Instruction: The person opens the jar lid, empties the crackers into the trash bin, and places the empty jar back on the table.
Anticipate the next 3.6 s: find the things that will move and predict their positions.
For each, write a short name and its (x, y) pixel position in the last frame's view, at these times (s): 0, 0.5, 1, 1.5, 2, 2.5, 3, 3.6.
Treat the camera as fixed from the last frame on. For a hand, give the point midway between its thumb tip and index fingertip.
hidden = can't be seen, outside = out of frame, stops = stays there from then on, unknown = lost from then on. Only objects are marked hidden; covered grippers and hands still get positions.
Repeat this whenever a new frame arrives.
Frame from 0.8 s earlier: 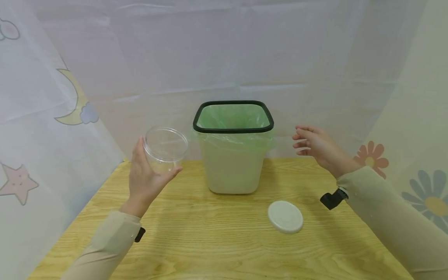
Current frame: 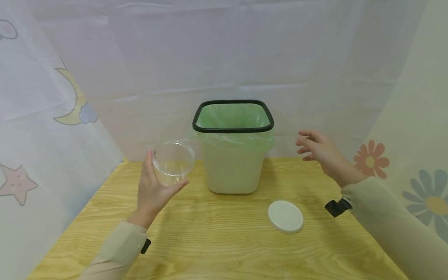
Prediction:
clear plastic jar: (172, 163) (175, 169) (181, 176) (188, 184) (193, 190) (197, 195) (203, 200) (206, 202)
left hand: (173, 167) (175, 174) (181, 180) (188, 187) (194, 192) (198, 196) (204, 199) (205, 204)
right hand: (303, 133) (304, 138) (302, 142) (301, 149) (300, 155) (299, 157) (299, 160) (300, 162)

